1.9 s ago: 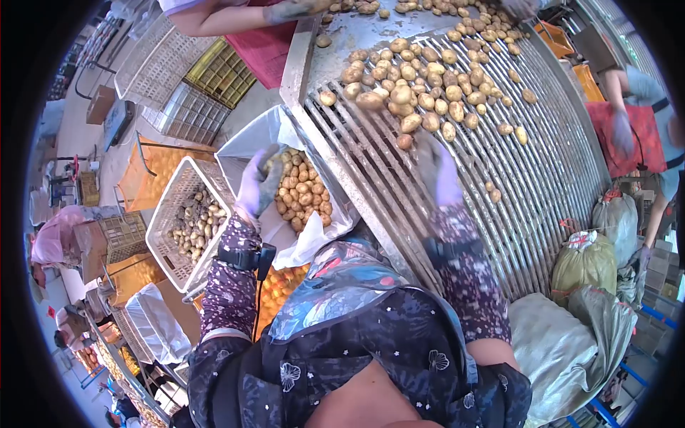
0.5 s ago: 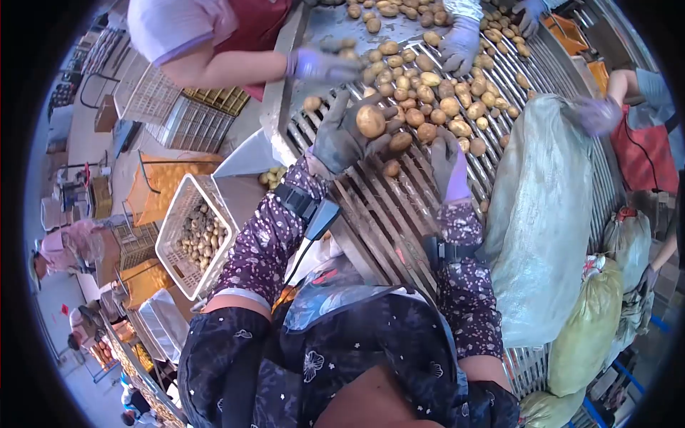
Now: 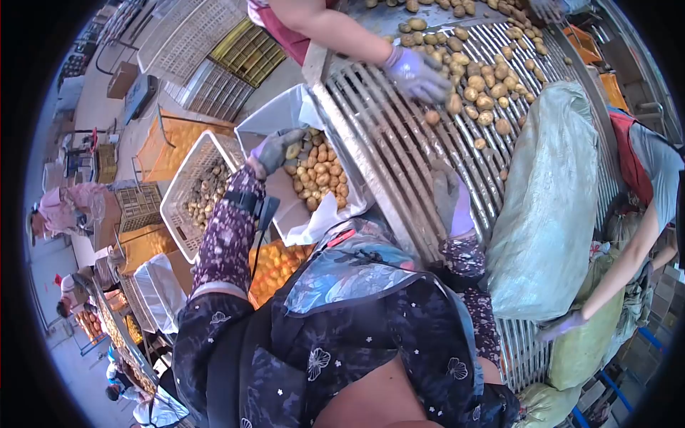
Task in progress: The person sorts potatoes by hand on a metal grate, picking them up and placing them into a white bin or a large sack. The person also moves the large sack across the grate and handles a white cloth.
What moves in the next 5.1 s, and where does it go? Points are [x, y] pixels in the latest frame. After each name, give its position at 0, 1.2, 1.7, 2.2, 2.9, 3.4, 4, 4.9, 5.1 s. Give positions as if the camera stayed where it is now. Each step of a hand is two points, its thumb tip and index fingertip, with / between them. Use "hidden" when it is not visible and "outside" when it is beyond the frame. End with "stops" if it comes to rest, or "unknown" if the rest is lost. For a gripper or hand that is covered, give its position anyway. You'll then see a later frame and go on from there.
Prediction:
pale yellow oblong potato: hidden hidden hidden hidden [547, 92] [547, 92] [492, 100] [251, 246] [224, 251]
left hand: [300, 129]/[310, 134] [462, 193]/[468, 187] [425, 214]/[429, 198] [424, 222]/[422, 207] [393, 186]/[395, 171] [394, 181]/[396, 164] [389, 183]/[391, 164] [233, 237]/[252, 224] [211, 245]/[222, 238]
right hand: [438, 176]/[436, 165] [522, 297]/[522, 284] [514, 198]/[521, 194] [511, 223]/[523, 214] [542, 208]/[544, 200] [534, 111]/[534, 104] [487, 115]/[494, 83] [262, 227]/[261, 212] [279, 205]/[284, 191]

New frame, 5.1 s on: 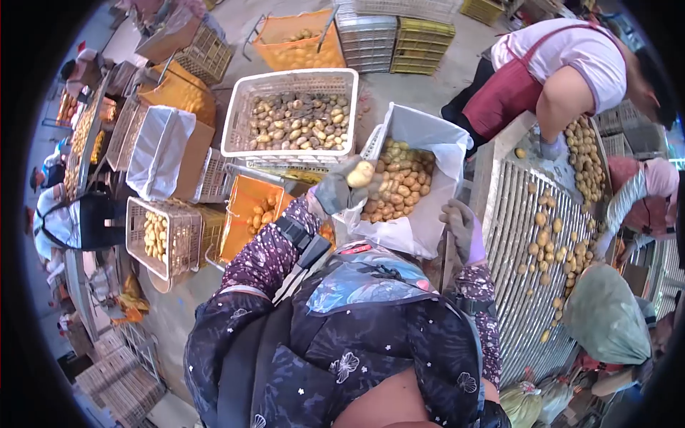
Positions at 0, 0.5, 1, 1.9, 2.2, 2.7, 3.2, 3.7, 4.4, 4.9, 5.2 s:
pale yellow oblong potato: [361, 174] [333, 150] [319, 71] hidden hidden hidden hidden hidden hidden hidden hidden
left hand: [354, 155]/[375, 166] [330, 139]/[343, 139] [324, 89]/[323, 80] [513, 263]/[518, 258] [512, 276]/[516, 273] [522, 264]/[517, 267] [523, 232]/[525, 247] [530, 242]/[527, 247] [517, 260]/[515, 258] [524, 259]/[518, 264] [524, 242]/[523, 257]
right hand: [452, 210]/[450, 202] [457, 225]/[455, 217] [455, 240]/[452, 232] [524, 325]/[525, 322] [562, 286]/[566, 286] [537, 275]/[548, 270] [544, 253]/[543, 250] [519, 269]/[511, 260] [521, 265]/[524, 261] [513, 263]/[519, 257] [528, 273]/[534, 265]

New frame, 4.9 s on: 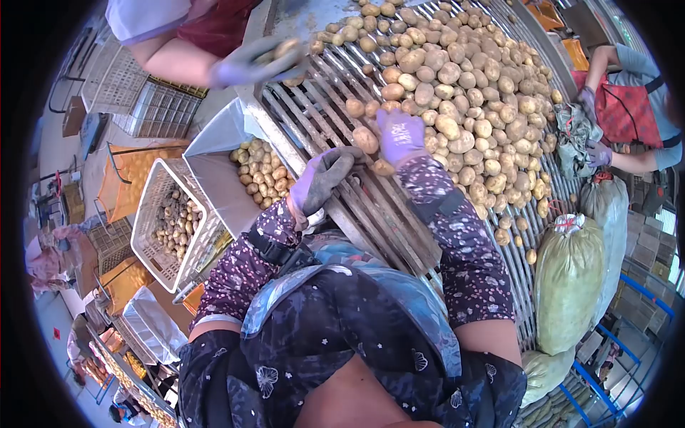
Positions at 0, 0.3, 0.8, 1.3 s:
large oval tan potato: [365, 139] [349, 160] [329, 167] [267, 193]
oblong brown potato: hidden hidden [417, 130] [290, 153]
left hand: [347, 155]/[363, 153] [331, 134]/[361, 138] [314, 137]/[349, 142] [244, 172]/[281, 165]
right hand: [384, 133]/[385, 118] [391, 144]/[390, 122] [440, 128]/[416, 117] [298, 152]/[293, 136]

